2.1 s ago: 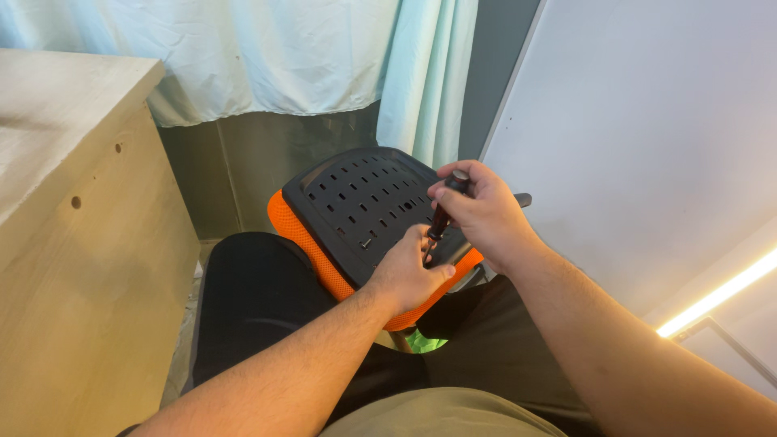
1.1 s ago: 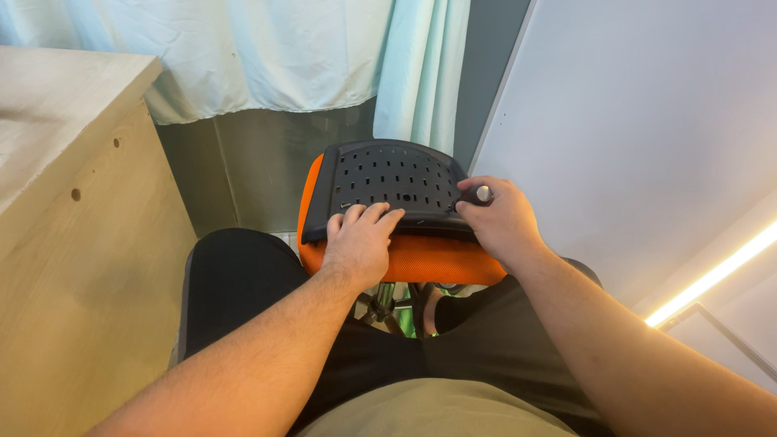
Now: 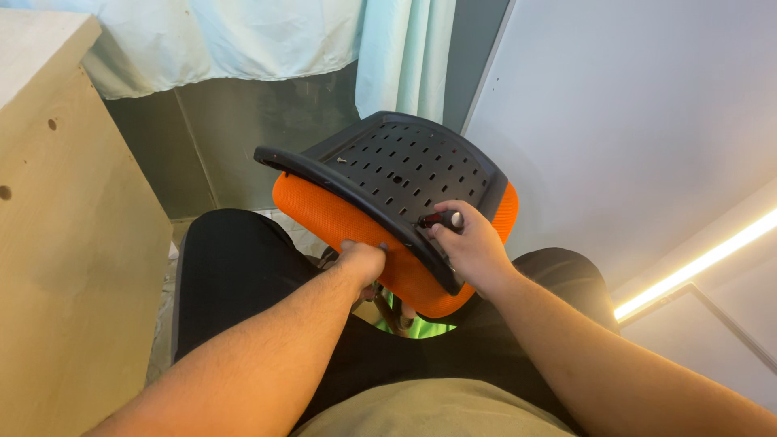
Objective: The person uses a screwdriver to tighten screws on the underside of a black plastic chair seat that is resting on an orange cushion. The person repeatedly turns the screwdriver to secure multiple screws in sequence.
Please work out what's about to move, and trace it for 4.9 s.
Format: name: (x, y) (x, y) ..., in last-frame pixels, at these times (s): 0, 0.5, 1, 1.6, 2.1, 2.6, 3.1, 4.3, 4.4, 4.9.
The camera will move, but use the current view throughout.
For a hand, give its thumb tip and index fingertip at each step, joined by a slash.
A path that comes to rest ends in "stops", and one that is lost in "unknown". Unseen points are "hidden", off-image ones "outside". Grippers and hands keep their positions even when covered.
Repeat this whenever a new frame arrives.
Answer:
screwdriver with dark red handle: (431, 220) (413, 226) (405, 233) (406, 247) (432, 225) (456, 228) (461, 227) (471, 232) stops
black perforated plastic chair seat: (395, 185) (387, 181) (381, 179) (385, 191) (377, 189) (391, 191) (389, 194) stops
chair with orange cushion: (393, 227) (388, 224) (377, 223) (388, 230) (382, 226) (395, 229) stops
left hand: (386, 245)/(377, 263) (370, 244)/(368, 267) (365, 243)/(367, 269) (327, 213)/(358, 227) (379, 224)/(342, 215) (414, 275)/(408, 273) (406, 274)/(404, 276) (403, 280)/(403, 286) (403, 278)/(400, 284) (399, 274)/(399, 280)
right hand: (435, 227)/(435, 211) (410, 238)/(417, 219) (392, 261)/(405, 228) (392, 271)/(405, 243) (434, 223)/(436, 207) (466, 217)/(469, 209) (468, 212)/(478, 194) (469, 227)/(479, 211) (469, 229)/(479, 212) (467, 230)/(473, 214)

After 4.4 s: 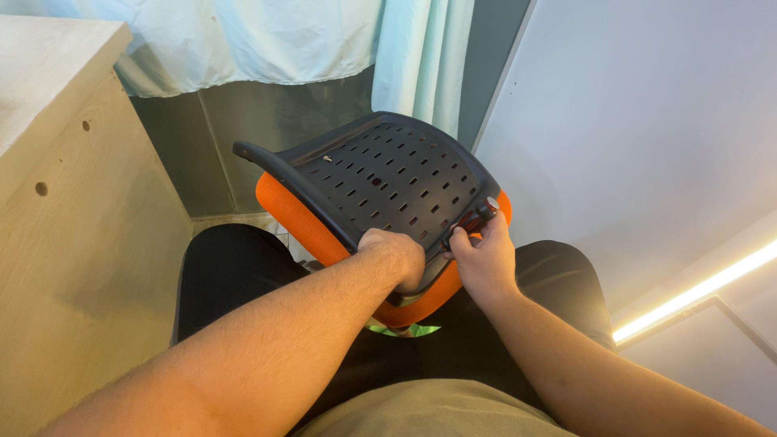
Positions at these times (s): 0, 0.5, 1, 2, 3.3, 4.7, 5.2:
screwdriver with dark red handle: (459, 231) (455, 234) (430, 227) (419, 233) (414, 227) stops
left hand: (391, 277)/(390, 283) (387, 273)/(388, 278) (423, 259)/(414, 253) (420, 247)/(418, 229) (421, 244)/(409, 231) (421, 241)/(413, 223) (418, 239)/(412, 223)
right hand: (457, 228)/(468, 211) (456, 230)/(463, 214) (436, 233)/(454, 184) (430, 205)/(417, 185) (418, 198)/(410, 183) (425, 192)/(420, 177) (426, 190)/(417, 185)

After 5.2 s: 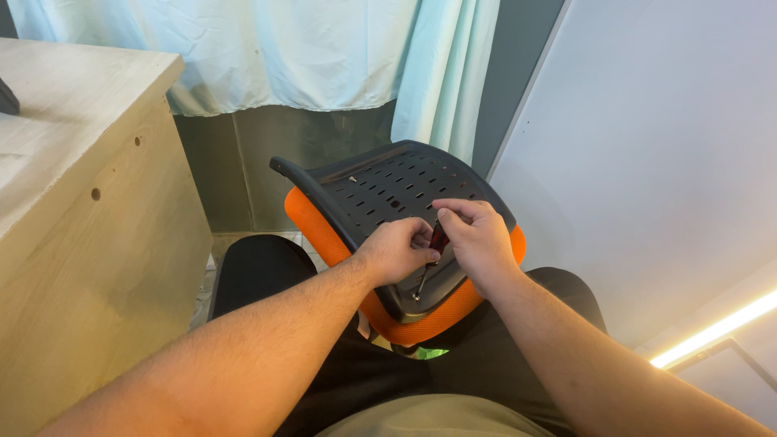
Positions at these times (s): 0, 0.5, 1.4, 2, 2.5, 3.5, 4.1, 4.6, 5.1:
chair with orange cushion: (403, 246) (403, 246) (403, 246) (403, 246) (403, 246) (394, 245) (388, 249) (393, 247) (397, 254)
left hand: (436, 257)/(431, 242) (437, 265)/(440, 248) (434, 267)/(435, 253) (427, 262)/(429, 251) (400, 224)/(402, 218) (323, 219)/(330, 236) (342, 248)/(334, 268) (340, 248)/(334, 263) (411, 207)/(412, 199)
right hand: (445, 212)/(437, 206) (459, 217)/(439, 201) (447, 222)/(441, 210) (449, 222)/(436, 207) (430, 225)/(429, 200) (424, 219)/(425, 198) (432, 211)/(433, 191) (452, 217)/(455, 195) (444, 205)/(439, 194)

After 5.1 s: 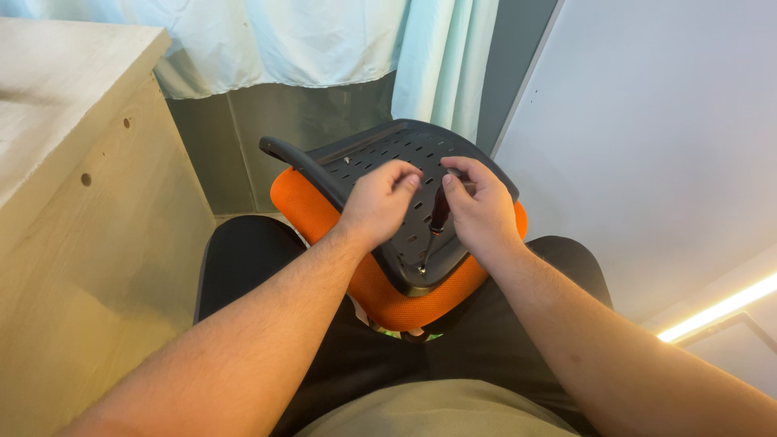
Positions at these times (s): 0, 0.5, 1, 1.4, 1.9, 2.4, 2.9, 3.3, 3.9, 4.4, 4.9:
left hand: (415, 182)/(415, 174) (440, 220)/(443, 205) (440, 225)/(447, 209) (438, 227)/(436, 211) (441, 229)/(436, 216) (439, 232)/(440, 220) (441, 234)/(439, 220) (444, 236)/(437, 225) (392, 208)/(392, 185) (371, 212)/(322, 172) (405, 210)/(417, 176)

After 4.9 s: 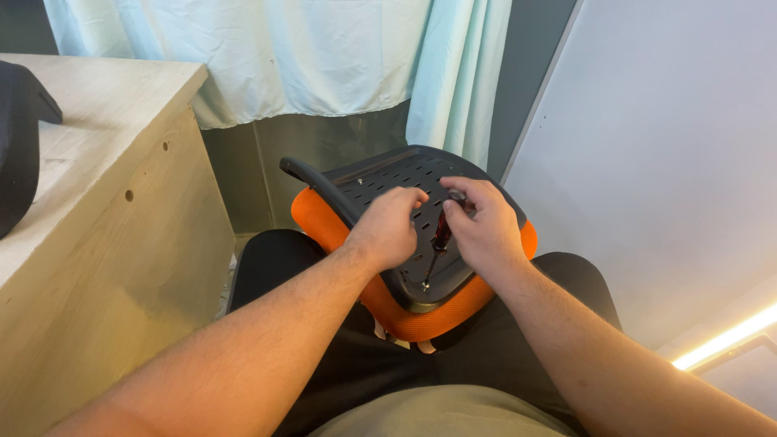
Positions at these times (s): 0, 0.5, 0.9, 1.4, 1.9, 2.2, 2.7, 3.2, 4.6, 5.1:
screwdriver with dark red handle: (442, 234) (440, 234) (440, 236) (437, 233) (434, 237) (438, 232) (443, 227) (453, 228) (456, 224) (442, 224)
small silver screw: (425, 285) (423, 288) (420, 288) (421, 283) (428, 271) (428, 271) (428, 271) (428, 271) (437, 274) (435, 272)
left hand: (411, 227)/(422, 194) (445, 251)/(437, 233) (444, 253)/(433, 233) (443, 244)/(437, 224) (409, 240)/(418, 226) (376, 219)/(327, 182) (386, 216)/(366, 214) (390, 209)/(341, 183) (463, 240)/(457, 229) (452, 238)/(431, 224)
right hand: (448, 204)/(445, 184) (450, 200)/(442, 190) (448, 203)/(443, 195) (448, 201)/(442, 185) (439, 219)/(437, 190) (440, 211)/(438, 182) (445, 206)/(442, 177) (453, 203)/(456, 179) (468, 191)/(463, 175) (445, 277)/(435, 267)

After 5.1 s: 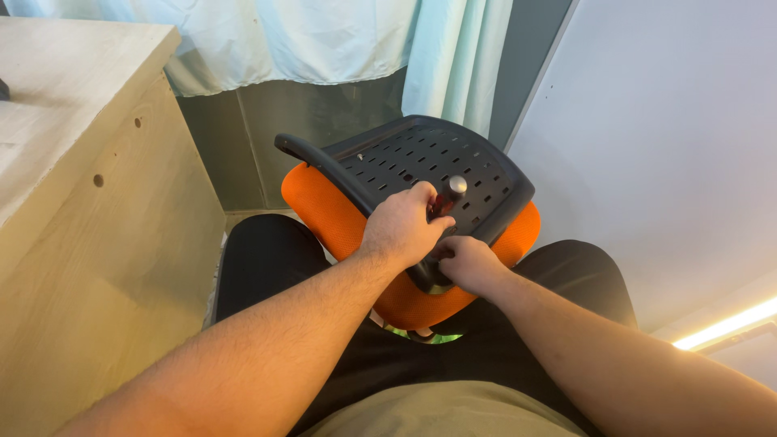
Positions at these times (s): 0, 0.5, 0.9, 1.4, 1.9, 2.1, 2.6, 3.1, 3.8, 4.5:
screwdriver with dark red handle: (443, 208) (434, 211) (425, 208) (408, 213) (400, 203) (387, 194) (394, 197) (410, 189) (428, 177) (414, 168)
black perforated plastic chair seat: (409, 186) (409, 186) (409, 186) (409, 186) (409, 186) (409, 186) (409, 186) (409, 186) (407, 180) (387, 176)
chair with orange cushion: (410, 227) (410, 227) (410, 227) (410, 227) (410, 227) (410, 227) (410, 227) (410, 227) (409, 221) (386, 216)
small silver screw: (439, 261) (435, 258) (433, 257) hidden hidden hidden hidden hidden (440, 244) (440, 244)
left hand: (454, 223)/(431, 207) (446, 230)/(429, 215) (439, 221)/(425, 211) (426, 220)/(412, 208) (423, 211)/(406, 202) (415, 203)/(397, 199) (422, 207)/(401, 201) (430, 203)/(413, 193) (386, 188)/(376, 183) (394, 189)/(384, 199)
right hand: (443, 262)/(433, 251) (444, 270)/(440, 265) (436, 258)/(437, 255) (431, 257)/(424, 257) (430, 260)/(429, 261) (437, 267)/(434, 267) (443, 259)/(441, 247) (433, 219)/(427, 181) (413, 185)/(416, 172) (405, 180)/(406, 171)

